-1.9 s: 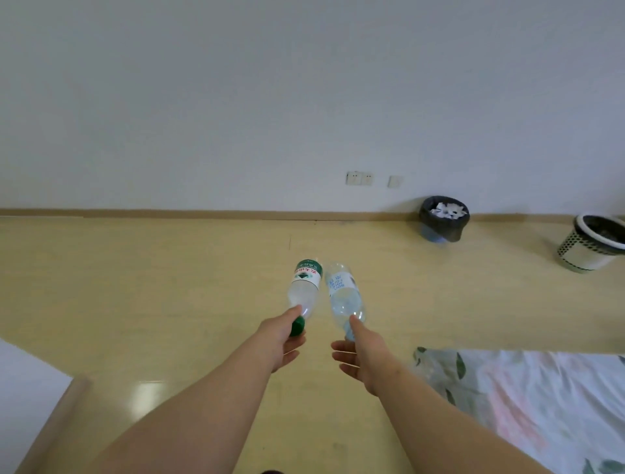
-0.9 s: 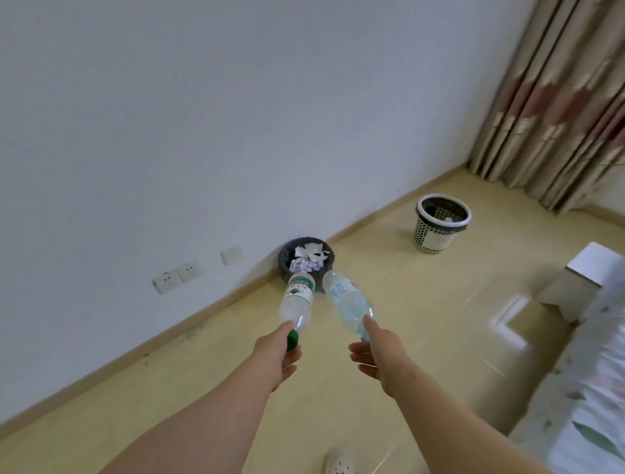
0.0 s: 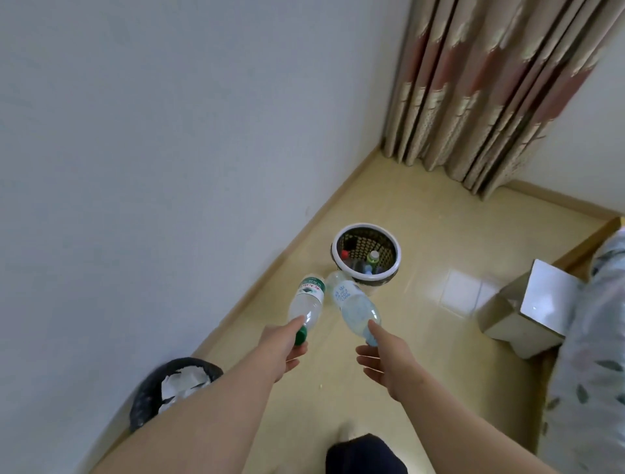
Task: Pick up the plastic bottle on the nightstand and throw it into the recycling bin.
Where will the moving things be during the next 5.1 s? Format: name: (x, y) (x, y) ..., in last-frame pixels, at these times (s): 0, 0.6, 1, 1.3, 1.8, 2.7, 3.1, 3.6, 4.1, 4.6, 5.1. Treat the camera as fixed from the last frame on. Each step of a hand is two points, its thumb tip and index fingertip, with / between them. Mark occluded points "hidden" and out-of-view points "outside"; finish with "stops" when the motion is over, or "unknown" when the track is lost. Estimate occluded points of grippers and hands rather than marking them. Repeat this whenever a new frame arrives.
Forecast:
small bottle with green cap and label: (307, 304) (358, 222) (368, 248) (360, 253) (353, 238) (356, 257) (356, 257) hidden hidden hidden hidden
small bottle with light blue cap and label: (354, 305) (389, 222) (391, 244) (383, 245) (385, 242) (377, 251) (377, 251) hidden hidden hidden hidden
left hand: (305, 317)/(302, 329) (358, 225)/(351, 232) (361, 248)/(357, 242) (356, 254)/(347, 254) (357, 240)/(348, 240) (352, 267)/(354, 263) (342, 261)/(344, 258) (279, 445)/(281, 439) unknown
right hand: (366, 325)/(360, 340) (401, 227)/(400, 236) (399, 245)/(403, 250) (388, 249)/(392, 254) (389, 246)/(395, 250) (384, 258)/(383, 260) (361, 248)/(362, 248) (281, 390)/(287, 388) outside unknown

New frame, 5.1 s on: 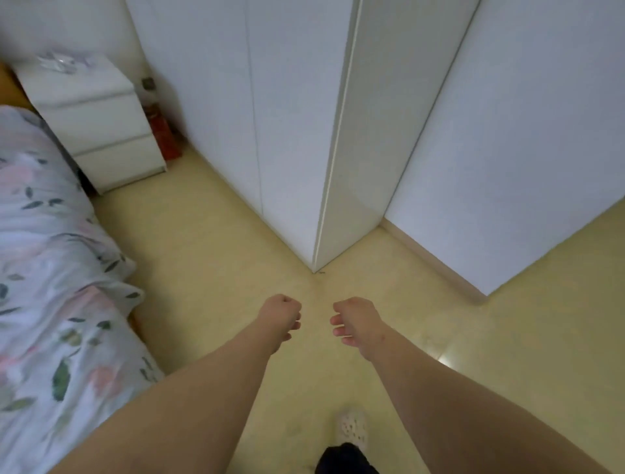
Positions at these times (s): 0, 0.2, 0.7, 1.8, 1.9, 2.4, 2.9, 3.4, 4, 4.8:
large clear bottle with green neck band: (54, 65) (54, 65) (54, 65) (54, 65) (54, 65) (54, 65) (52, 63) (30, 50) outside outside
purple-tinted plastic bottle: (74, 62) (74, 62) (74, 62) (74, 62) (74, 62) (74, 62) (68, 59) (51, 34) outside outside
left hand: (296, 304)/(300, 306) (257, 237)/(261, 238) (156, 163)/(160, 162) (54, 59)/(55, 56) (49, 56)/(52, 57) (73, 56)/(68, 70) (72, 71)/(66, 70) (38, 54)/(33, 57) outside outside
right hand: (335, 309)/(333, 312) (285, 231)/(282, 233) (180, 155)/(177, 153) (81, 56)/(80, 57) (79, 53)/(78, 56) (88, 58)/(90, 61) (80, 67)/(82, 69) (52, 47)/(53, 44) outside outside

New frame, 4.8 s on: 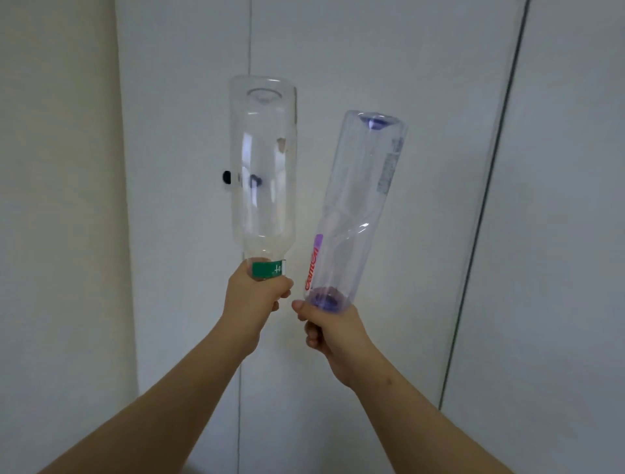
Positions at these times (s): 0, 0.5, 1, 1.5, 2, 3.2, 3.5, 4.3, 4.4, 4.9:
large clear bottle with green neck band: (264, 174) (506, 173) outside outside hidden hidden hidden hidden hidden hidden
purple-tinted plastic bottle: (355, 212) outside outside outside hidden hidden hidden hidden hidden hidden
left hand: (290, 282)/(279, 267) (525, 313)/(512, 290) outside outside unknown
right hand: (289, 302)/(303, 293) (519, 325)/(539, 322) outside outside unknown

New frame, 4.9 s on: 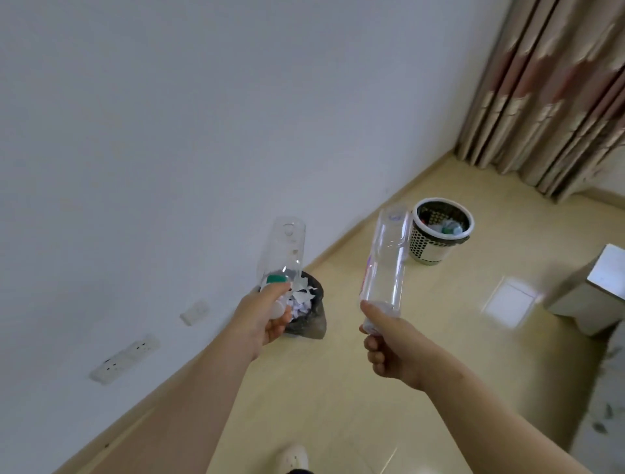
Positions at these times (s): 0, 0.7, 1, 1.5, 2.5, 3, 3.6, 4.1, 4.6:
large clear bottle with green neck band: (283, 256) (398, 187) (421, 185) (434, 203) (436, 220) stops
purple-tinted plastic bottle: (386, 262) (435, 198) (456, 189) (456, 200) (450, 209) stops
waste bin with black liner: (299, 305) (299, 305) (299, 305) (299, 305) (299, 305) (299, 305) (289, 304) (305, 294) (324, 270)
left hand: (290, 283)/(288, 294) (405, 178)/(401, 184) (437, 173)/(432, 181) (450, 189)/(442, 200) (446, 205)/(447, 203) (404, 231)/(404, 229) (310, 303)/(313, 310) (322, 303)/(316, 309) (350, 270)/(345, 278)
right hand: (357, 304)/(372, 331) (435, 189)/(432, 202) (464, 178)/(467, 187) (464, 190)/(468, 199) (466, 198)/(468, 197) (420, 215)/(420, 215) (345, 283)/(347, 285) (355, 286)/(356, 288) (390, 260)/(390, 260)

